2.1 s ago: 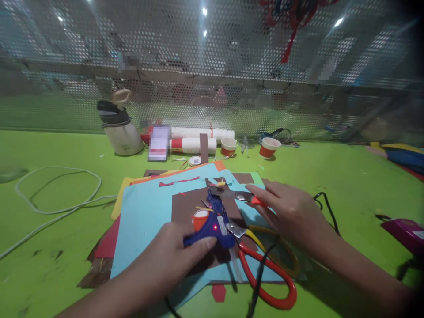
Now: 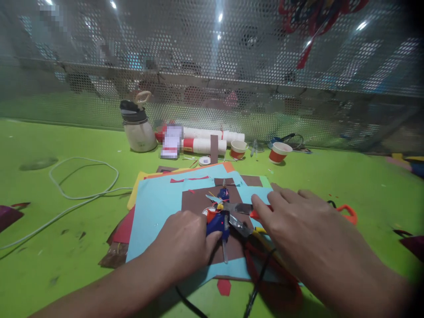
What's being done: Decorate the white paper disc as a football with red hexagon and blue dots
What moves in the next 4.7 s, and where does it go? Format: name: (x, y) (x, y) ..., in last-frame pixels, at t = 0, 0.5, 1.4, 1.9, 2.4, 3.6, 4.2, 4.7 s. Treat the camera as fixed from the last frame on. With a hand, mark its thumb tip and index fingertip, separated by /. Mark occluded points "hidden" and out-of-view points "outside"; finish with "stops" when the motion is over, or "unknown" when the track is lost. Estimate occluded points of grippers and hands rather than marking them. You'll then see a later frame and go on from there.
blue hot glue gun: (221, 221) (218, 215) (226, 219) (227, 230) (230, 239) (232, 246) (234, 250) (228, 248)
orange utility knife: (254, 214) (270, 209) (277, 224) (279, 221) (278, 227) (286, 239) (282, 234) (284, 229)
clump of glued paper scraps: (219, 206) (230, 189) (237, 196) (240, 201) (238, 202) (238, 229) (236, 214) (240, 210)
left hand: (218, 229)/(202, 235) (216, 223)/(205, 236) (224, 230)/(206, 253) (221, 240)/(204, 266) (224, 248)/(206, 270) (226, 256)/(204, 275) (228, 263)/(215, 278) (216, 259)/(201, 257)
right hand: (277, 220)/(265, 219) (272, 211)/(264, 201) (269, 223)/(254, 213) (276, 222)/(258, 207) (274, 227)/(255, 210) (282, 238)/(264, 219) (281, 231)/(264, 215) (282, 227)/(265, 216)

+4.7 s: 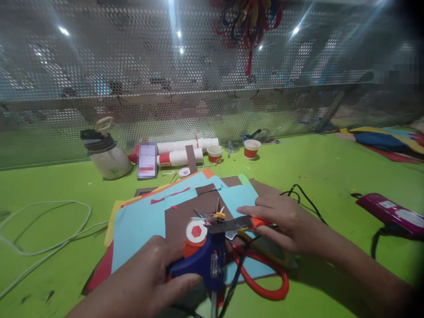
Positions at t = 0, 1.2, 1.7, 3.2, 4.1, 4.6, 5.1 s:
blue hot glue gun: (212, 257) (232, 275) (234, 282) (220, 256) (213, 184) (233, 168) (240, 174)
orange utility knife: (257, 223) (311, 215) (300, 255) (282, 215) (265, 178) (277, 169) (269, 179)
clump of glued paper scraps: (217, 216) (274, 184) (240, 228) (234, 194) (230, 147) (249, 137) (236, 148)
left hand: (199, 274)/(187, 275) (216, 310)/(218, 309) (221, 305)/(210, 309) (206, 277)/(195, 283) (223, 191)/(224, 193) (250, 168)/(248, 171) (258, 174)/(256, 176)
right hand: (255, 222)/(240, 215) (297, 215)/(287, 194) (298, 250)/(277, 228) (283, 213)/(269, 197) (258, 179)/(259, 181) (272, 171)/(270, 174) (264, 182)/(262, 182)

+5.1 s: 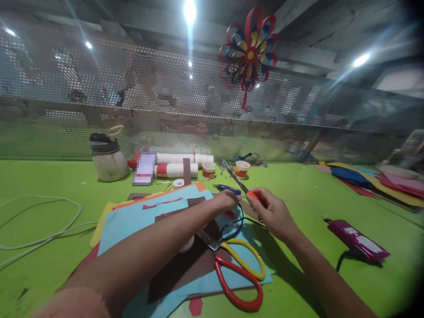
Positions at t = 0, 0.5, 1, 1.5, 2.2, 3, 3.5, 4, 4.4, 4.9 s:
orange utility knife: (252, 195) (226, 217) (201, 236) (199, 238) (204, 235) (204, 257) (204, 252) (205, 246) (205, 259) (206, 261)
clump of glued paper scraps: (227, 166) (190, 205) (155, 231) (153, 228) (147, 236) (135, 243) (126, 247) (134, 241) (153, 218) (159, 216)
left hand: (245, 192)/(243, 194) (158, 193)/(158, 194) (160, 241)/(153, 243) (153, 242)/(151, 242) (153, 255)/(153, 248) (153, 256)/(144, 265) (127, 246)/(123, 260) (126, 264)/(143, 243) (167, 224)/(170, 222) (170, 219)/(169, 233)
right hand: (248, 197)/(247, 198) (224, 219)/(224, 213) (205, 234)/(204, 239) (203, 237)/(203, 242) (207, 235)/(207, 238) (204, 255)/(206, 257) (212, 249)/(204, 249) (211, 255)/(195, 237) (201, 242)/(191, 238) (202, 246)/(190, 241)

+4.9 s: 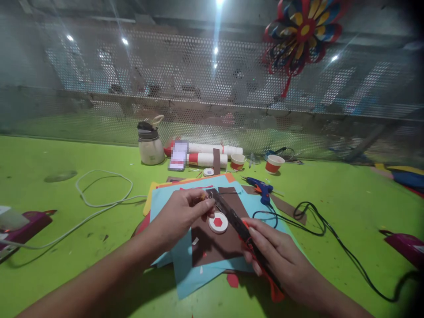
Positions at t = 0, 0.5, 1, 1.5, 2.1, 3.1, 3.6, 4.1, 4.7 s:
orange utility knife: (252, 242) (281, 198) (302, 183) (289, 182) stops
clump of glued paper scraps: (207, 196) (180, 204) (191, 205) (185, 203) (192, 199) hidden hidden hidden hidden
left hand: (219, 200)/(216, 212) (183, 197)/(186, 209) (196, 204)/(196, 213) (190, 194)/(186, 205) (200, 192)/(186, 207) (207, 192)/(206, 188) (205, 196)/(205, 191) (205, 190)/(202, 188) (190, 183)/(193, 185)
right hand: (248, 229)/(232, 223) (279, 188)/(271, 191) (287, 178)/(288, 175) (286, 180)/(286, 176) (232, 229)/(218, 224) (258, 200)/(253, 198) (262, 206)/(255, 204) (258, 209)/(252, 207) (260, 210)/(254, 209)

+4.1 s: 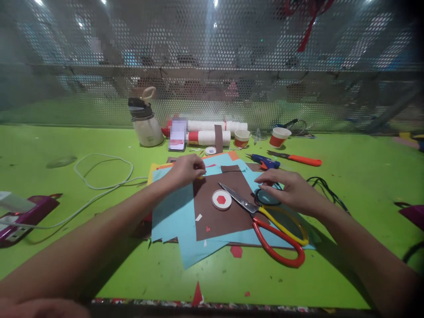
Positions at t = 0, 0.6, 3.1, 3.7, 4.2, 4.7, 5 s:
blue hot glue gun: (266, 162) (266, 162) (266, 162) (266, 162) (266, 162) (264, 162) (287, 143)
left hand: (206, 171)/(203, 169) (189, 163)/(192, 165) unknown
right hand: (263, 187)/(257, 185) (265, 188)/(259, 187) (254, 205)/(251, 203) (288, 167)/(284, 185) (273, 146)/(272, 141) (268, 167)/(271, 165) (283, 152)/(282, 152)

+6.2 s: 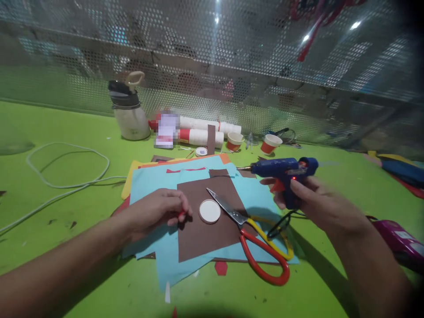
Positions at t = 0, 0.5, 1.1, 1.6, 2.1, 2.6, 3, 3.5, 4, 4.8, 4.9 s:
blue hot glue gun: (286, 171) (264, 188) (242, 204) (237, 207) (236, 208) (236, 209) (234, 209) (236, 207) (239, 209) (267, 191) (290, 167)
white paper disc: (210, 210) (211, 211) (203, 215) (203, 215) (202, 214) (202, 214) (202, 214) (202, 215) (201, 209) (200, 212) (199, 213)
left hand: (188, 210)/(188, 212) (206, 223)/(206, 205) (200, 228)/(203, 209) (197, 224)/(204, 210) (197, 223)/(203, 209) (197, 224)/(201, 212) (199, 220)/(203, 214) (198, 222)/(206, 211) (201, 218)/(203, 209) (198, 222)/(199, 210) (197, 224)/(198, 211)

